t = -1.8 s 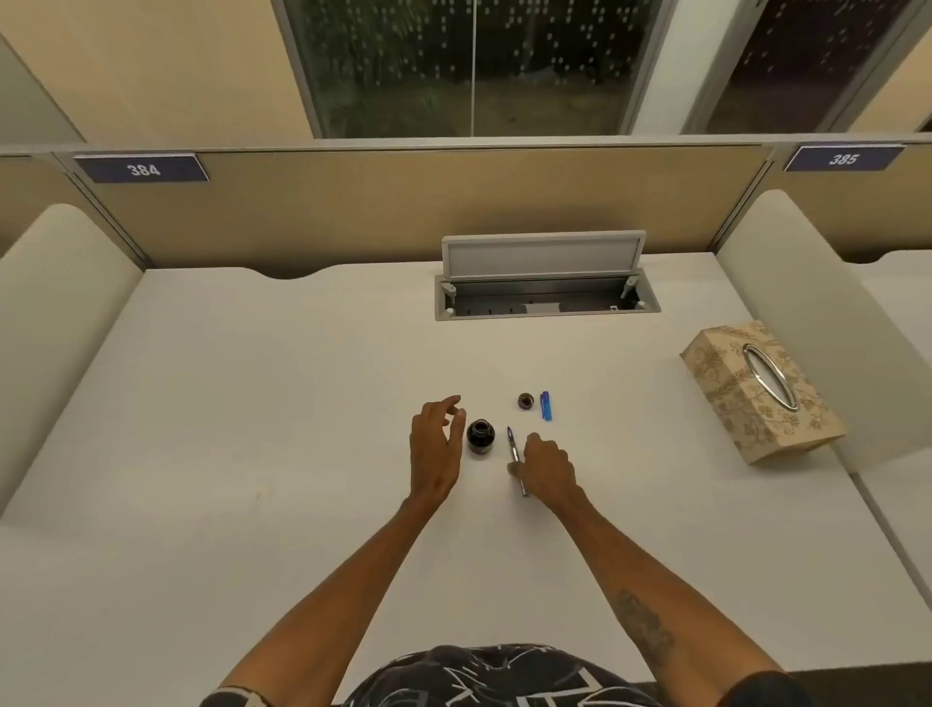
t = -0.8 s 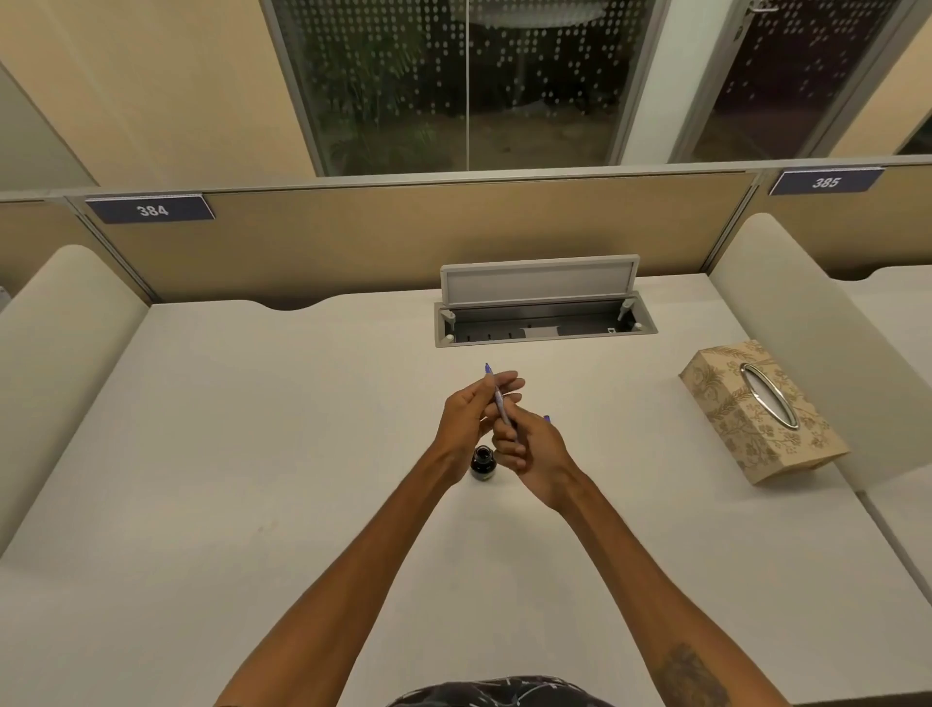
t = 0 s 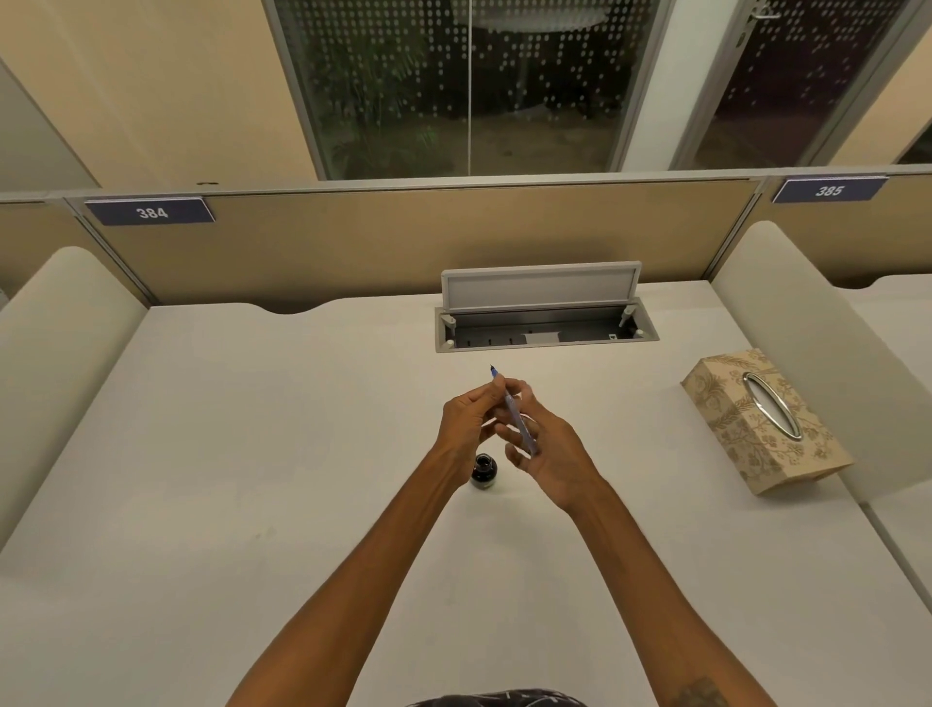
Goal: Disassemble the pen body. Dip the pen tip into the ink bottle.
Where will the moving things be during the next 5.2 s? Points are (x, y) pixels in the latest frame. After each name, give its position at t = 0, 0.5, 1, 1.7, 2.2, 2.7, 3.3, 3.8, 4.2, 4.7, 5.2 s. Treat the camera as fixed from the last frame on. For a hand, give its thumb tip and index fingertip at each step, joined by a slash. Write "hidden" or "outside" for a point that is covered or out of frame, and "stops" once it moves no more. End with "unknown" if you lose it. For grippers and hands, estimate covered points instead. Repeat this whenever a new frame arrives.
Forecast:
blue pen nib section with red-ended converter: (501, 385) (496, 385) (498, 385) (499, 389) (481, 384) (488, 416) (523, 421) (504, 437) (497, 443) stops
grey-blue pen barrel: (521, 427) (519, 432) (521, 432) (521, 435) (534, 461) (542, 433) (574, 418) (537, 421) (525, 430) stops
left hand: (497, 383)/(515, 390) (489, 380)/(512, 387) (489, 379)/(512, 386) (489, 381)/(510, 386) (463, 364)/(484, 366) (474, 406)/(491, 406) (462, 411)/(470, 414) (481, 439)/(485, 435) (489, 466)/(489, 452) stops
right hand: (520, 394)/(503, 403) (510, 400)/(497, 405) (508, 403)/(497, 404) (507, 416)/(499, 412) (524, 434)/(510, 438) (519, 435)/(519, 429) (562, 417)/(552, 425) (525, 429)/(521, 436) (512, 436)/(507, 437) stops

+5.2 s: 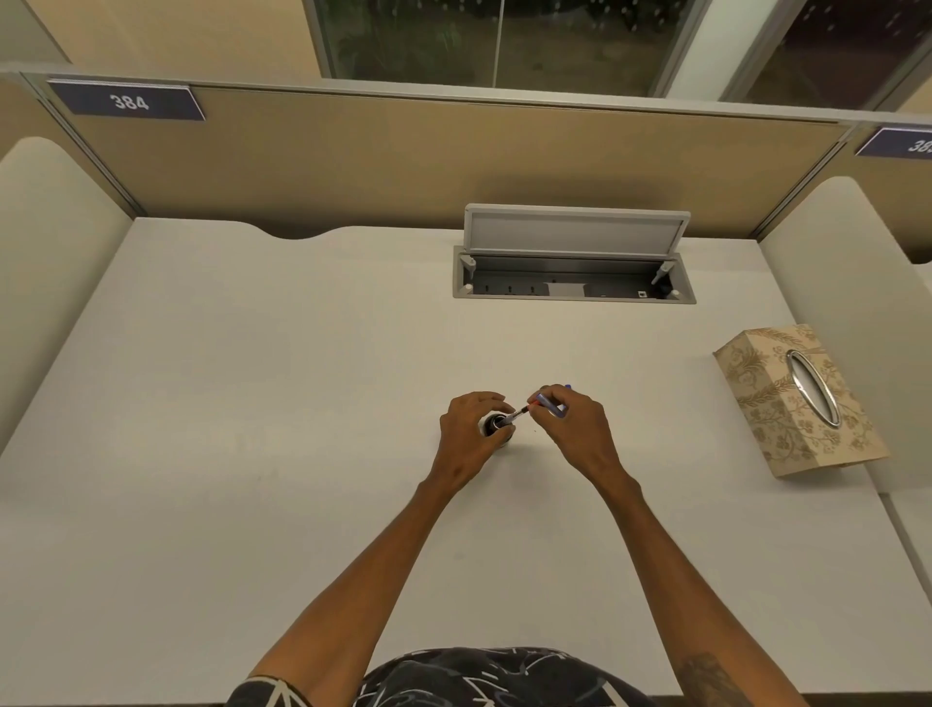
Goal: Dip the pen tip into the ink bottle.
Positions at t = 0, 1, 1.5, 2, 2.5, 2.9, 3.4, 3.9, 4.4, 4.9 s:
right hand: (535, 406)/(532, 406) (548, 386)/(540, 389) (532, 404)/(533, 409) (529, 400)/(535, 403) (525, 394)/(544, 412) (532, 399)/(540, 409) (528, 394)/(546, 412) (532, 404)/(539, 409) stops

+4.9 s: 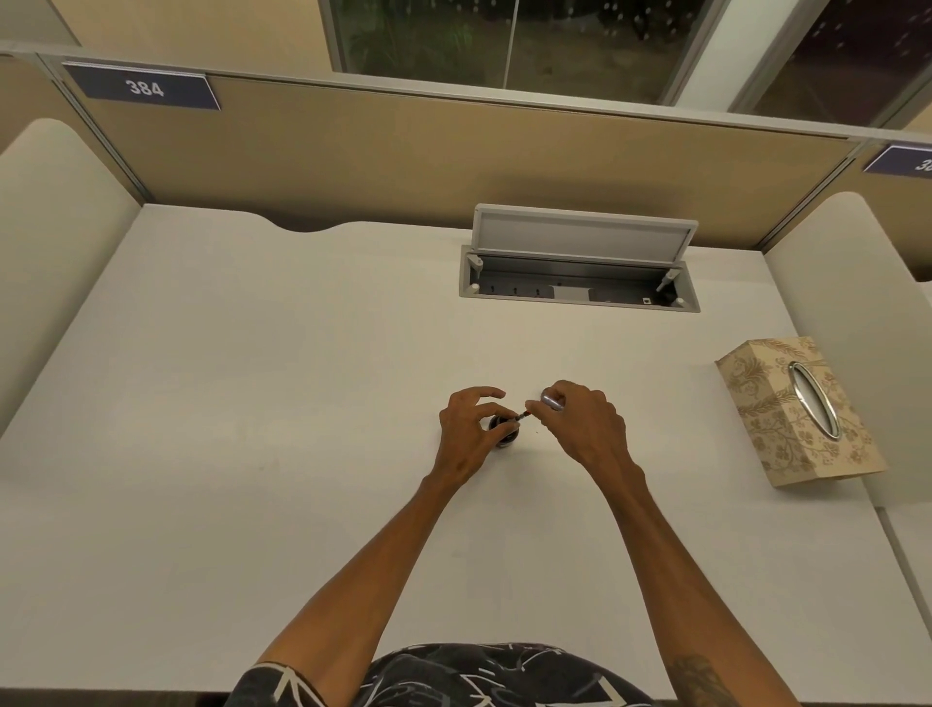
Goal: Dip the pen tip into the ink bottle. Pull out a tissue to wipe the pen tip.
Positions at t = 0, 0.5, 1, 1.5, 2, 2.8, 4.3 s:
blue pen nib section with red-ended converter: (520, 415) (521, 417) (521, 417) (522, 416) (520, 417) (525, 418) (545, 387)
grey-blue pen barrel: (552, 401) (550, 404) (553, 402) (551, 403) (546, 405) (552, 407) (599, 432)
left hand: (515, 422)/(513, 417) (515, 422)/(513, 417) (515, 422)/(514, 417) (516, 422)/(514, 418) (515, 422)/(515, 417) (510, 438)/(503, 404) (526, 402)/(533, 401)
right hand: (537, 403)/(546, 410) (542, 406)/(548, 416) (537, 403)/(546, 410) (544, 408)/(541, 412) (534, 407)/(534, 403) (551, 412)/(543, 420) (577, 406)/(571, 404)

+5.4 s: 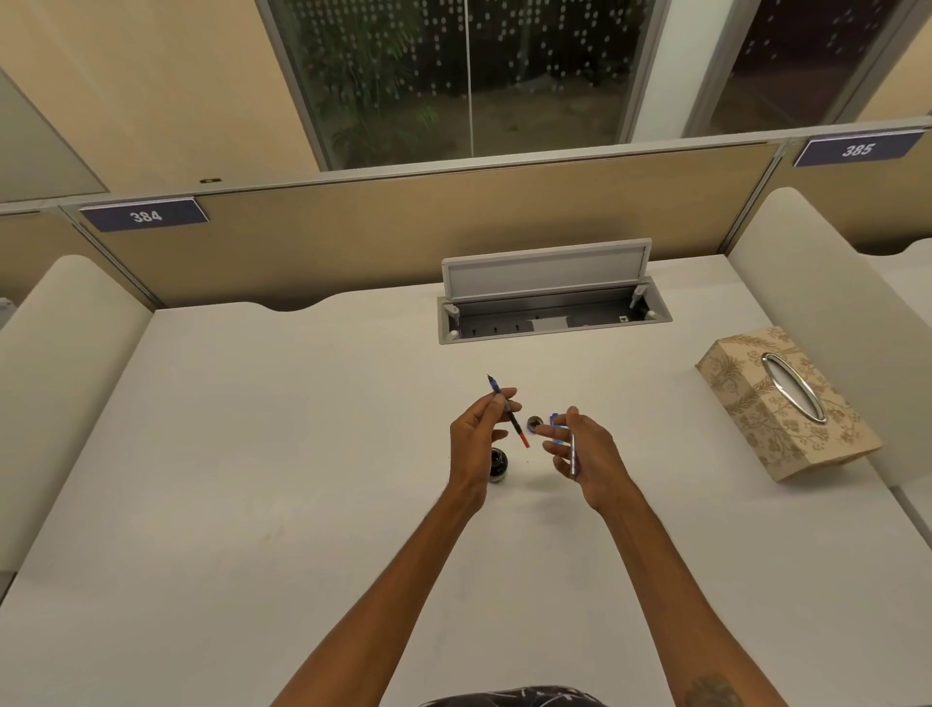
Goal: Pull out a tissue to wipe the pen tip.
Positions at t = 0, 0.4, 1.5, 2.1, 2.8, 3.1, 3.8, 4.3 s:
blue pen nib section with red-ended converter: (508, 411) (521, 413) (568, 428) (584, 431) (577, 428) (579, 429) (566, 422) (528, 423)
grey-blue pen barrel: (572, 450) (649, 376) (801, 381) (820, 373) (817, 364) (854, 337) (707, 351) (611, 379)
white tissue: hidden hidden hidden hidden hidden (802, 337) (657, 365) (575, 404)
left hand: (497, 400)/(513, 392) (512, 402)/(531, 397) (556, 417)/(576, 412) (574, 420)/(596, 419) (569, 418)/(587, 416) (570, 417)/(588, 415) (554, 408)/(574, 403) (531, 409)/(540, 402)
right hand: (573, 410)/(553, 422) (647, 369)/(638, 379) (805, 392)/(807, 378) (819, 376)/(814, 386) (807, 369)/(806, 379) (829, 336)/(826, 346) (666, 339)/(664, 345) (578, 373)/(583, 374)

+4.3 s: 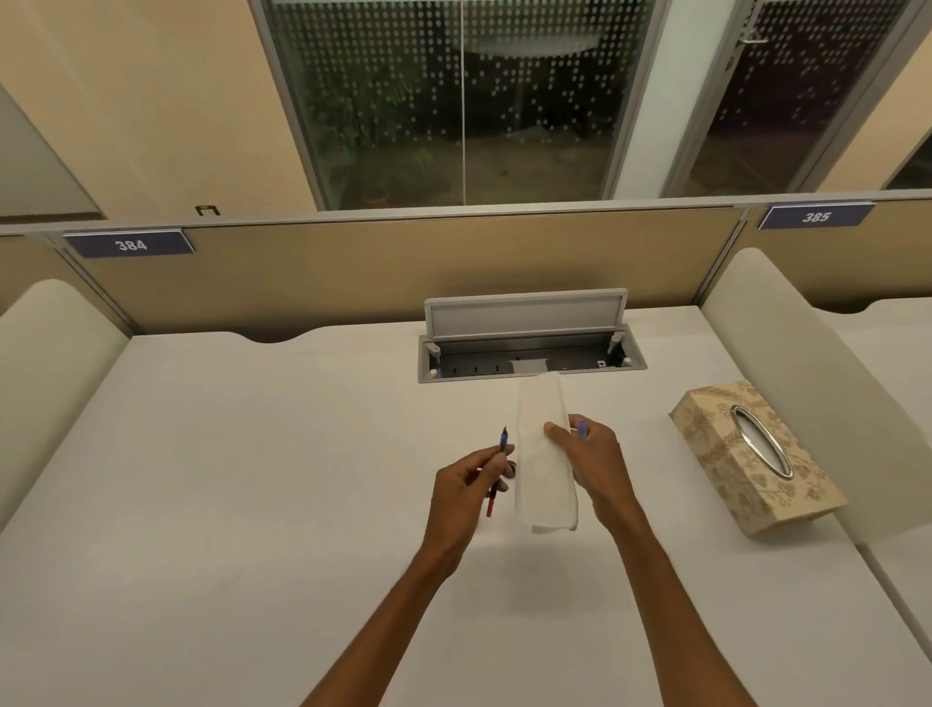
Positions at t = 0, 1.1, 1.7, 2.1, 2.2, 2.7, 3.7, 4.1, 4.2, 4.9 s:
blue pen nib section with red-ended converter: (497, 472) (475, 458) (478, 461) (483, 457) (486, 455) (484, 451) (471, 454) (465, 441) (458, 434) (475, 440)
grey-blue pen barrel: (581, 430) (524, 449) (525, 433) (529, 432) (533, 430) (537, 429) (540, 437) (551, 423) (561, 420) (565, 418)
white tissue: (545, 453) (489, 420) (487, 418) (492, 415) (495, 413) (500, 412) (499, 427) (499, 436) (496, 436) (507, 435)
left hand: (500, 458)/(510, 451) (477, 439)/(478, 437) (482, 443)/(474, 437) (476, 440)/(483, 433) (480, 440)/(484, 430) (486, 433)/(481, 427) (478, 433)/(465, 428) (467, 422)/(456, 413) (459, 417)/(448, 407) (484, 427)/(475, 414)
right hand: (549, 422)/(554, 423) (505, 420)/(492, 418) (483, 430)/(488, 423) (487, 422)/(495, 416) (490, 421)/(500, 414) (494, 418)/(502, 411) (502, 428)/(506, 407) (517, 417)/(514, 407) (522, 412)/(515, 409) (524, 417)/(527, 399)

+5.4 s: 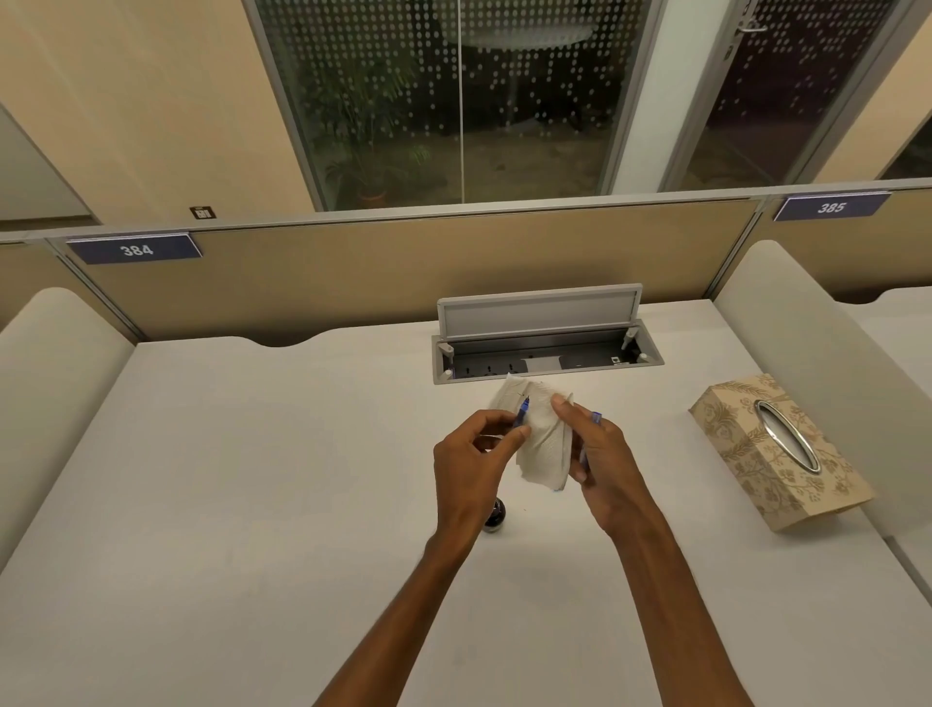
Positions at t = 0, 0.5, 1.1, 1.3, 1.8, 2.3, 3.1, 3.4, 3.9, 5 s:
blue pen nib section with red-ended converter: (513, 436) (513, 434) (518, 433) (519, 433) (523, 447) (518, 444) (506, 434) (498, 434) (502, 433) (490, 400)
grey-blue pen barrel: (588, 442) (579, 441) (592, 435) (586, 440) (586, 441) (584, 439) (585, 428) (606, 425) (585, 452) (554, 481)
white tissue: (539, 431) (536, 425) (542, 415) (541, 414) (541, 413) (539, 416) (537, 415) (552, 415) (538, 408) (493, 448)
left hand: (523, 429)/(509, 415) (529, 429)/(516, 424) (524, 426)/(516, 419) (521, 423)/(520, 418) (523, 426)/(533, 428) (530, 426)/(515, 422) (522, 428)/(498, 423) (512, 426)/(498, 416) (504, 417)/(495, 405) (479, 388)/(486, 392)
right hand: (562, 398)/(543, 401) (550, 402)/(541, 403) (565, 399)/(556, 399) (561, 401)/(552, 400) (561, 406)/(548, 403) (557, 405)/(556, 400) (560, 403)/(558, 405) (577, 405)/(581, 391) (568, 396)/(559, 395) (536, 405)/(505, 423)

